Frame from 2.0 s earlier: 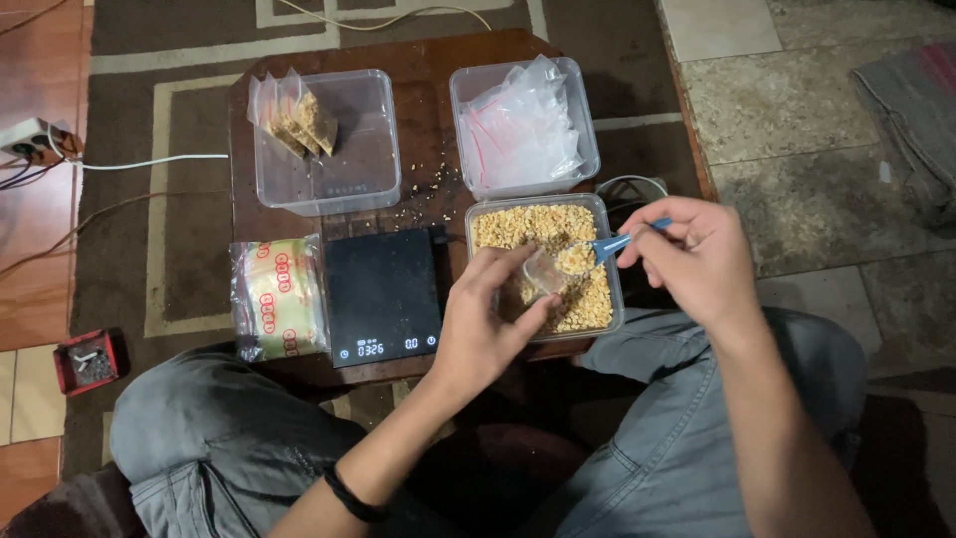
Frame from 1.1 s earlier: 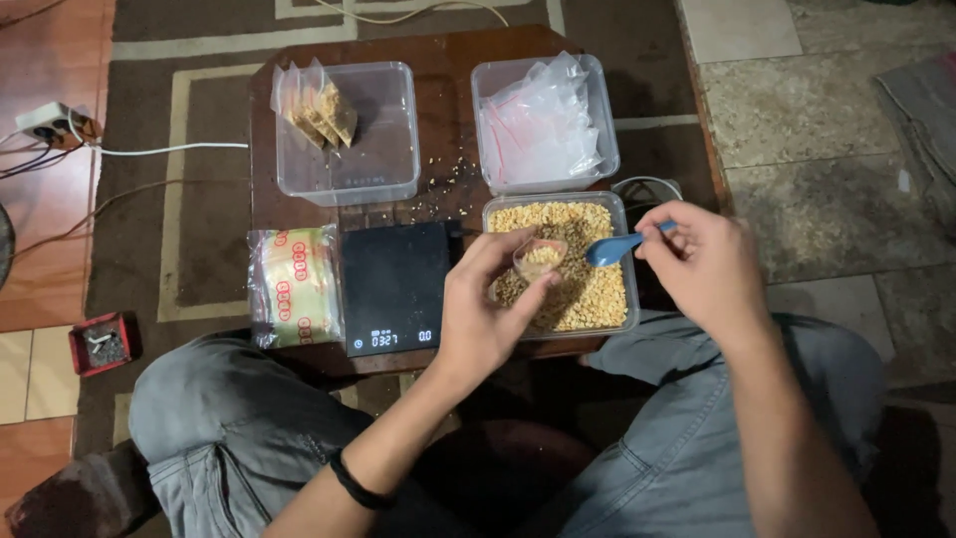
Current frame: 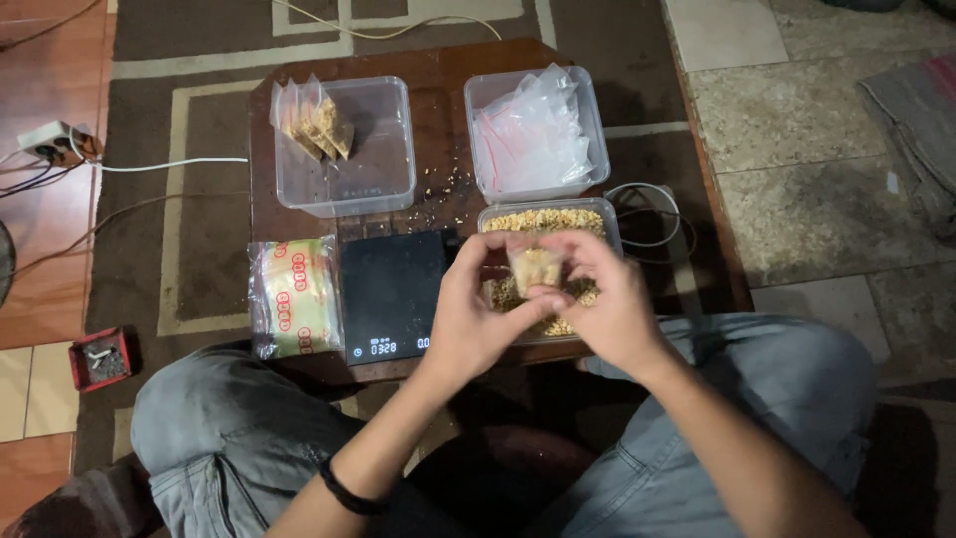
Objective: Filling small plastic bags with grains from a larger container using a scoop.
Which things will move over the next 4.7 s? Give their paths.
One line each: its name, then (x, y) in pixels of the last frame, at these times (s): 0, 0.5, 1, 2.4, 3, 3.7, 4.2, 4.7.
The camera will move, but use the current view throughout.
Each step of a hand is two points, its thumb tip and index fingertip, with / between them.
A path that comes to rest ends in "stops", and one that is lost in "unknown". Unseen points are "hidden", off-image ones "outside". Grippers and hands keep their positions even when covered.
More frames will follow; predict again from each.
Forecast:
small clear zip bag of grains: (536, 266) (557, 266) (561, 264) (562, 260) (589, 268) stops
left hand: (567, 302)/(526, 252) (564, 302)/(541, 274) (569, 310)/(540, 287) (565, 298)/(536, 267) (534, 295)/(556, 226) (529, 283)/(526, 265) (523, 280)/(519, 273) (521, 278)/(521, 267)
right hand: (544, 293)/(540, 238) (557, 272)/(564, 243) (562, 285)/(568, 253) (562, 266)/(561, 246) (584, 277)/(572, 257) (581, 279)/(571, 240) (583, 272)/(572, 249) (589, 279)/(581, 249)

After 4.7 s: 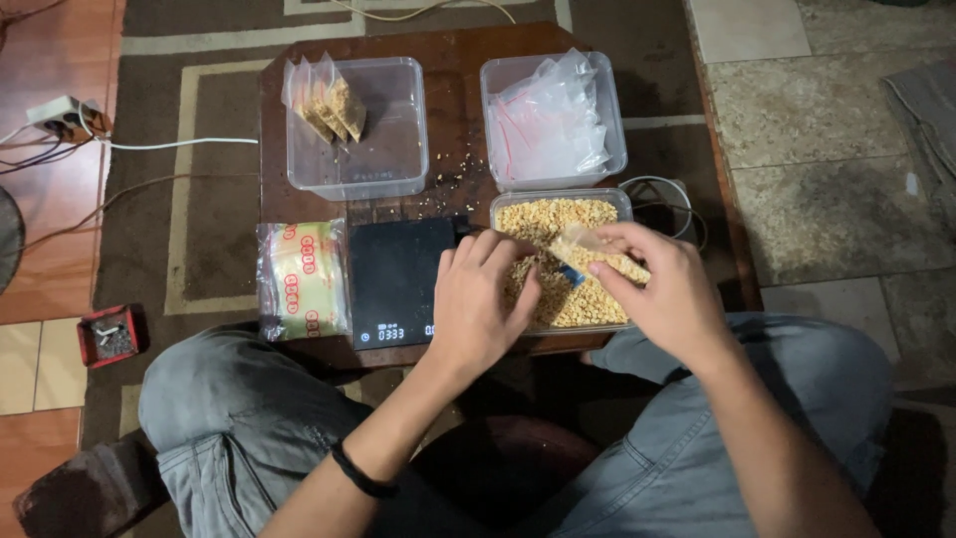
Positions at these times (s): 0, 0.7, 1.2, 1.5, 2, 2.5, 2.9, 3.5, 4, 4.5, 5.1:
small clear zip bag of grains: (597, 257) (566, 267) (565, 268) (567, 257) (568, 261) (566, 259) (566, 262) (570, 257) (576, 263) stops
left hand: (532, 270)/(532, 259) (542, 262)/(544, 267) (556, 266)/(548, 251) (567, 284)/(550, 265) (566, 293)/(542, 280) (563, 285)/(545, 272) (569, 296)/(541, 286) (569, 297)/(536, 291) (571, 302)/(544, 296) (571, 301)/(547, 292) (571, 295)/(555, 275)
right hand: (601, 273)/(593, 242) (573, 266)/(566, 242) (577, 252)/(564, 241) (565, 279)/(568, 237) (564, 284)/(568, 238) (563, 284)/(567, 243) (566, 282)/(567, 251) (575, 304)/(572, 250) (569, 304)/(571, 247) (570, 302)/(572, 269) (568, 282)/(571, 254)

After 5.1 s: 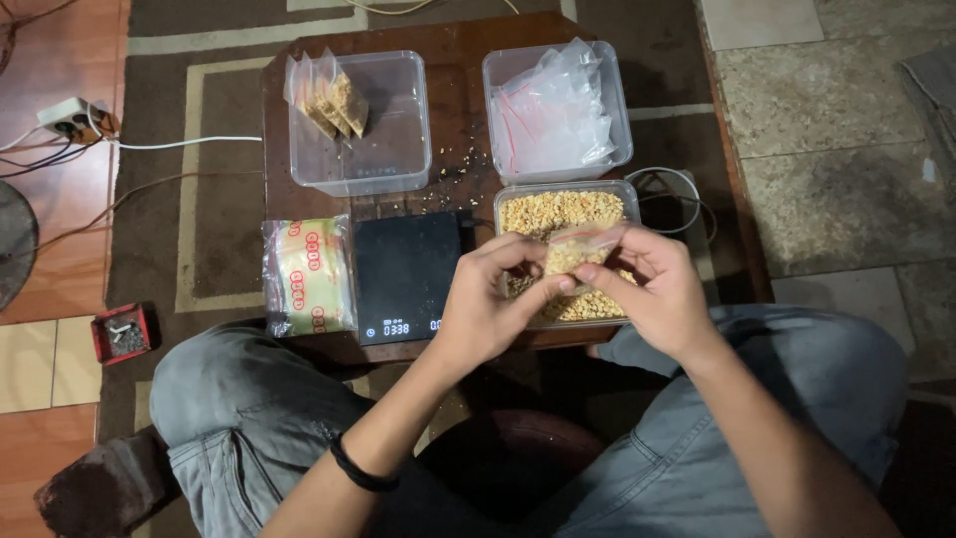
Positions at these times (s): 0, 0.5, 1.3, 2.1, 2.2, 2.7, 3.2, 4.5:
small clear zip bag of grains: (578, 253) (574, 262) (568, 260) (566, 269) (566, 271) (562, 274) (573, 270) (570, 255)
left hand: (573, 286)/(557, 265) (573, 285)/(559, 260) (564, 274)/(548, 268) (559, 279)/(553, 269) (558, 278)/(553, 268) (553, 271)/(551, 268) (555, 269)/(553, 259) (571, 293)/(540, 282)
right hand: (570, 272)/(573, 245) (576, 270)/(575, 246) (574, 270)/(574, 251) (571, 280)/(568, 258) (570, 281)/(567, 259) (561, 277)/(561, 258) (579, 254)/(573, 241) (575, 275)/(583, 246)

